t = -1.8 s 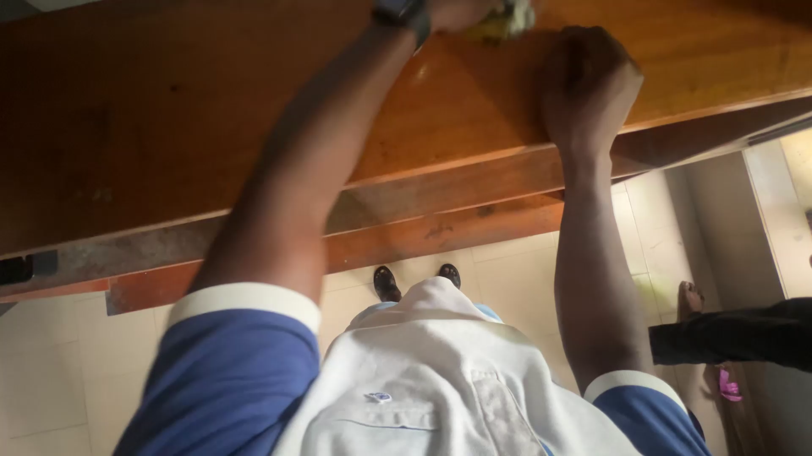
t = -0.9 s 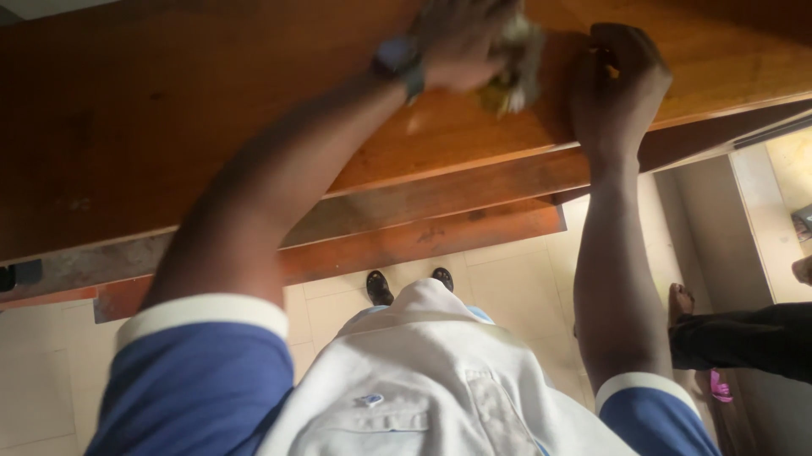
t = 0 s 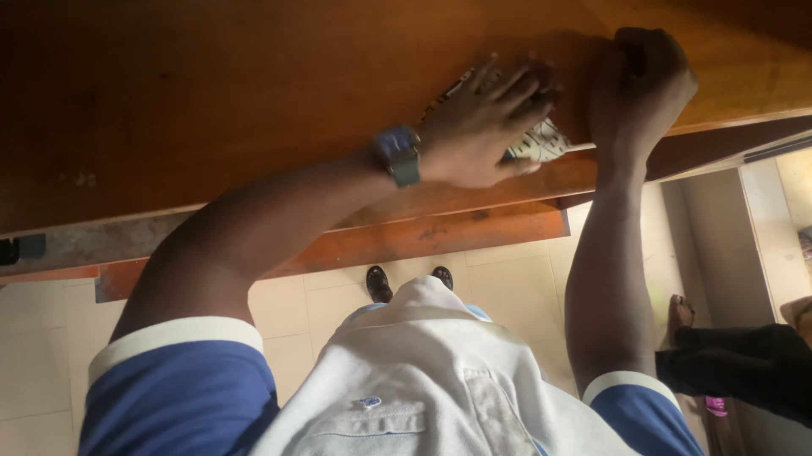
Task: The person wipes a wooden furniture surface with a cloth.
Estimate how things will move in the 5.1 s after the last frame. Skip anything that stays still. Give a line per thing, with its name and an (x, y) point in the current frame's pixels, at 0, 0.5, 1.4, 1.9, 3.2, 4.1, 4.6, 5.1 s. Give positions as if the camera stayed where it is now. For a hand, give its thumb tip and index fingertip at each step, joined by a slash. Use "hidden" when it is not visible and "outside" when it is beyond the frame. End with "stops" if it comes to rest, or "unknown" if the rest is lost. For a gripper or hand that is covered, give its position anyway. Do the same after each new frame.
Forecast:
yellow patterned cloth: (514, 124) (518, 11) (495, 69) hidden (489, 111) (487, 34) (441, 155) (442, 154)
left hand: (533, 164)/(546, 91) (538, 34)/(532, 27) (512, 73)/(517, 19) unknown
right hand: (632, 58)/(617, 49) (650, 55)/(634, 42) (654, 63)/(638, 53) (662, 45)/(649, 52) (669, 48)/(661, 60) (675, 56)/(668, 67) (661, 57)/(655, 69) (678, 48)/(666, 68)

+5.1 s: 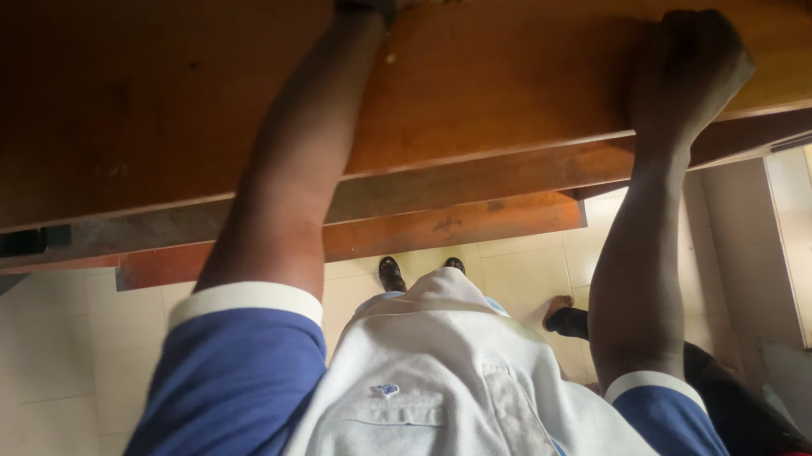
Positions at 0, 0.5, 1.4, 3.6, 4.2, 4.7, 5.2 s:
yellow patterned cloth: (439, 145) (439, 145) (421, 50) (457, 25) (442, 98) (459, 90) (479, 80)
left hand: (467, 122)/(479, 49) (454, 141)/(454, 62) (434, 73)/(418, 10) (468, 28)/(468, 22) (453, 105)/(467, 42) unknown
right hand: (679, 36)/(667, 56) (673, 46)/(659, 58) (582, 65)/(609, 9) (625, 59)/(645, 52) (618, 65)/(639, 37) (634, 64)/(651, 26) (456, 126)/(465, 43)

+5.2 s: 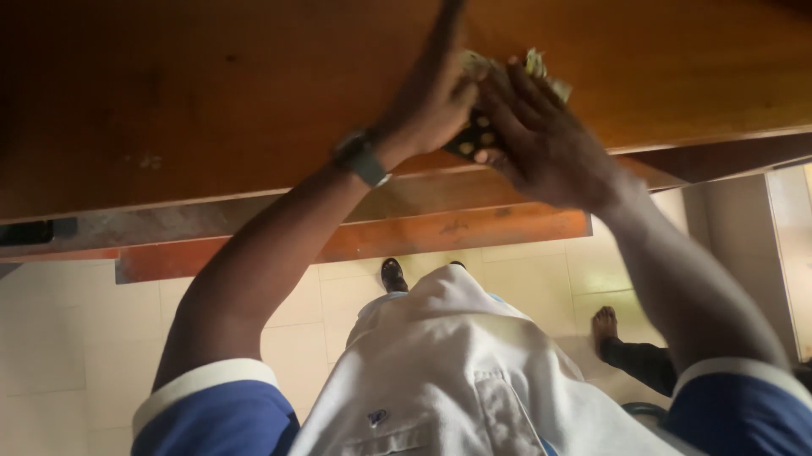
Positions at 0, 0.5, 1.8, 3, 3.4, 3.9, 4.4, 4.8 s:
yellow patterned cloth: (505, 101) hidden hidden hidden (498, 111) (502, 113) (507, 114) (477, 18)
left hand: (472, 77)/(465, 0) (454, 107)/(408, 35) (437, 92)/(409, 33) (464, 102)/(405, 22) (466, 114)/(405, 28) (464, 104)/(398, 15) (466, 111)/(401, 24) (470, 120)/(406, 29)
right hand: (482, 147)/(496, 66) (466, 47)/(467, 7) (484, 95)/(467, 34) unknown

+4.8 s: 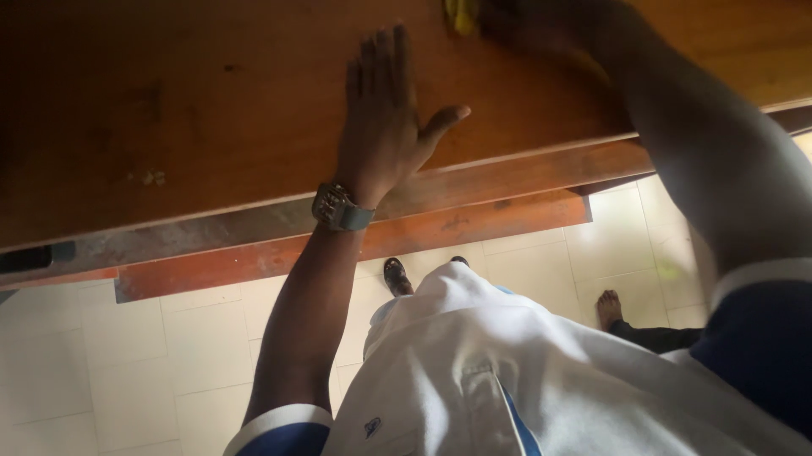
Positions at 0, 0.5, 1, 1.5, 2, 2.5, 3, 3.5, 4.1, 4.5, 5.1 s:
yellow patterned cloth: (467, 13) (502, 38) (548, 20) (504, 11) (583, 75) (599, 86) (616, 98) (615, 97) (615, 96) outside (503, 35)
left hand: (467, 117)/(396, 29) (420, 96)/(401, 46) (417, 98)/(398, 49) (416, 95)/(397, 45) (413, 101)/(395, 49) (406, 99)/(388, 49) (407, 104)/(389, 55) (405, 103)/(386, 53) (412, 105)/(391, 55) (414, 102)/(393, 54) (419, 98)/(400, 48)
right hand: (475, 41)/(456, 3) (478, 76)/(461, 31) (532, 80)/(505, 31) (522, 91)/(498, 43) (563, 124)/(534, 75) (549, 37)/outside (580, 135)/(568, 91) (567, 70)/(551, 19) (580, 134)/(569, 91) (616, 65)/(594, 26) (479, 78)/(457, 26)

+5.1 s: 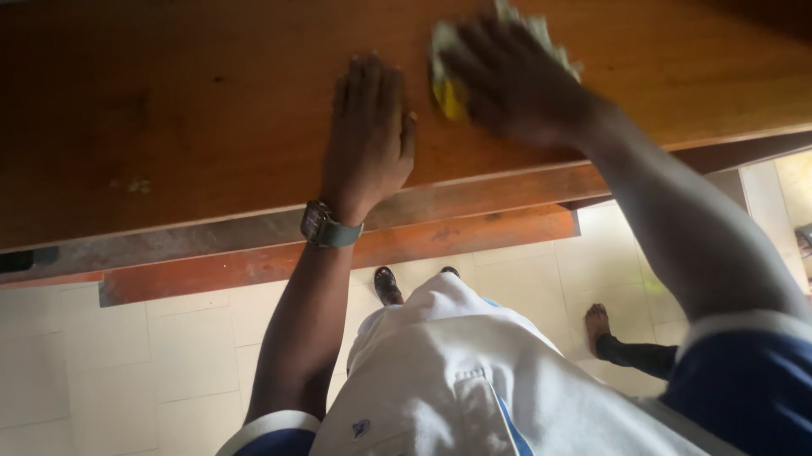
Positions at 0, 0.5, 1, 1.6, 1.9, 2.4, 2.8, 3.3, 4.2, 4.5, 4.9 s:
yellow patterned cloth: (492, 58) (602, 29) (488, 6) (517, 94) (494, 21) (450, 95) (439, 36) (451, 13) (402, 19) (410, 27) (386, 154)
left hand: (409, 115)/(392, 67) (414, 114)/(396, 68) (426, 109)/(393, 57) (448, 125)/(384, 48) (450, 124)/(383, 45) (497, 151)/(444, 43) (430, 55)/(427, 8) (427, 10)/(412, 10) (375, 11)/(367, 10) (381, 17)/(374, 20) (377, 173)/(379, 108)
right hand: (468, 98)/(448, 47) (572, 72)/(562, 20) (458, 43)/outside (494, 140)/(470, 88) (470, 70)/(452, 17) (433, 155)/(417, 68) (526, 86)/(519, 45) (521, 81)/(523, 53) (522, 83)/(527, 58) stops

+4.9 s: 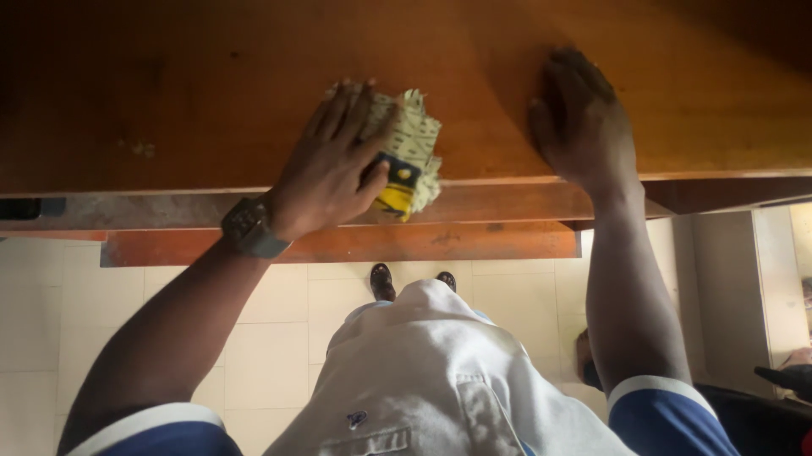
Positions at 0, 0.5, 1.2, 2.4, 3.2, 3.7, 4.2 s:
yellow patterned cloth: (396, 149) (377, 19) (434, 157) (494, 154) (535, 63) (520, 101) (580, 33)
left hand: (385, 167)/(395, 103) (361, 5)/(348, 4) (436, 169)/(458, 106) (493, 158)/(515, 103) (520, 91)/(531, 31) (513, 109)/(533, 51) (571, 25)/(563, 15)
right hand: (538, 101)/(549, 75) (544, 102)/(553, 78) (544, 103)/(554, 76) (578, 95)/(574, 87) (606, 88)/(604, 69) (617, 92)/(611, 91) (647, 97)/(638, 80)

